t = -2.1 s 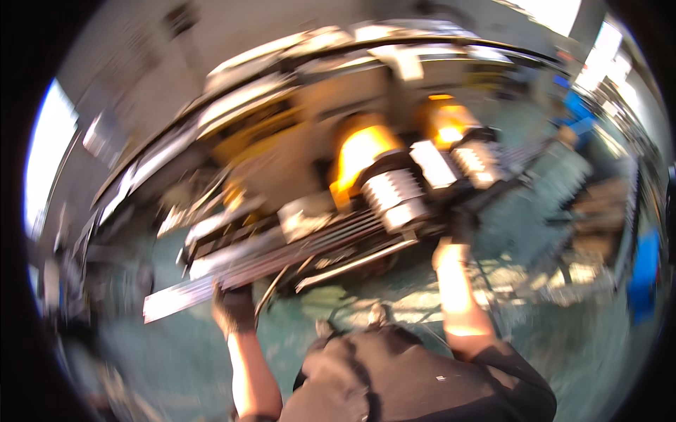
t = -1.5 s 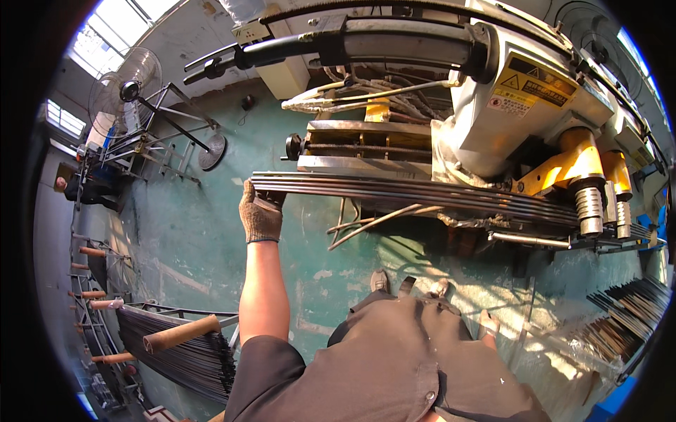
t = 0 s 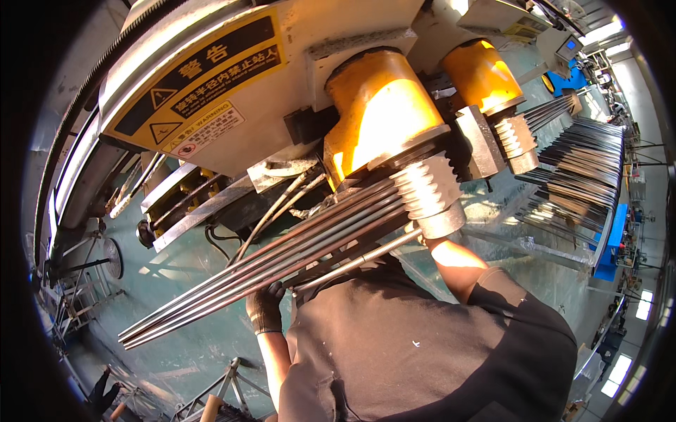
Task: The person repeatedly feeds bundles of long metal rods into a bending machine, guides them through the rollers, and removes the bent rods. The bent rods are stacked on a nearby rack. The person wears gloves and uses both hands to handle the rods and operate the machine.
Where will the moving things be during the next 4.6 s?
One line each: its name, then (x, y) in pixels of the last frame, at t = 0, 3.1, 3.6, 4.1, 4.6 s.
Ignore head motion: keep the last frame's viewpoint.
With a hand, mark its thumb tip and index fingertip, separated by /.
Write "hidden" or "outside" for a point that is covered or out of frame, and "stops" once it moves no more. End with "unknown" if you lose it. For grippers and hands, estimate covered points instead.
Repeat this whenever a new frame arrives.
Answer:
bundle of dark metal rods: (354, 218) (487, 184) (474, 187) (481, 217) (469, 202)

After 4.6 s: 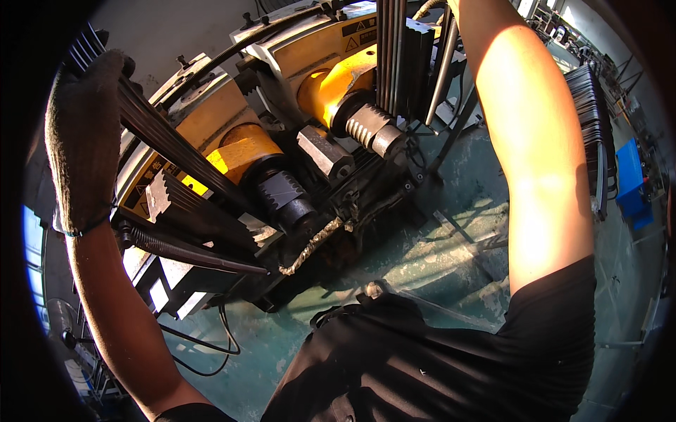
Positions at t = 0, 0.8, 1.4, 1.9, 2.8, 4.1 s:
bundle of dark metal rods: (224, 190) (252, 200) (365, 209) (569, 286) (608, 178) hidden
left hand: (116, 76)/(118, 60) (98, 118)/(106, 79) (67, 198)/(66, 161) (324, 345)/(328, 330) (489, 327)/(480, 323) outside
right hand: outside (384, 183)/(382, 178) (372, 174)/(366, 175) (582, 240)/(574, 247) (605, 164)/(604, 157) outside

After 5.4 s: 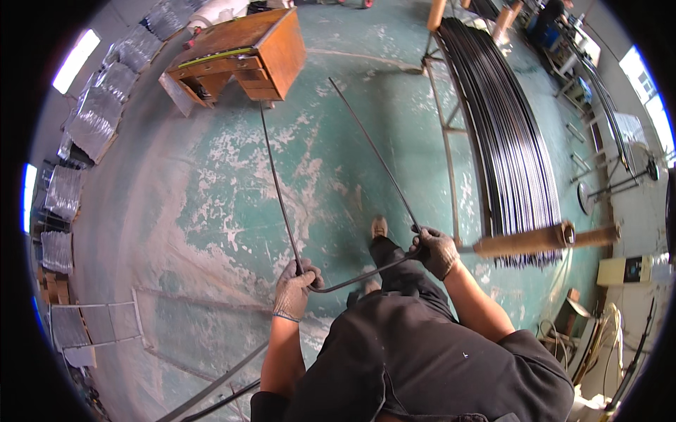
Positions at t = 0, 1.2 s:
single U-shaped metal rod: (367, 274) (269, 72)
left hand: (310, 273)/(310, 262) (238, 81)/(238, 83)
right hand: (423, 229)/(415, 230) (298, 46)/(297, 51)

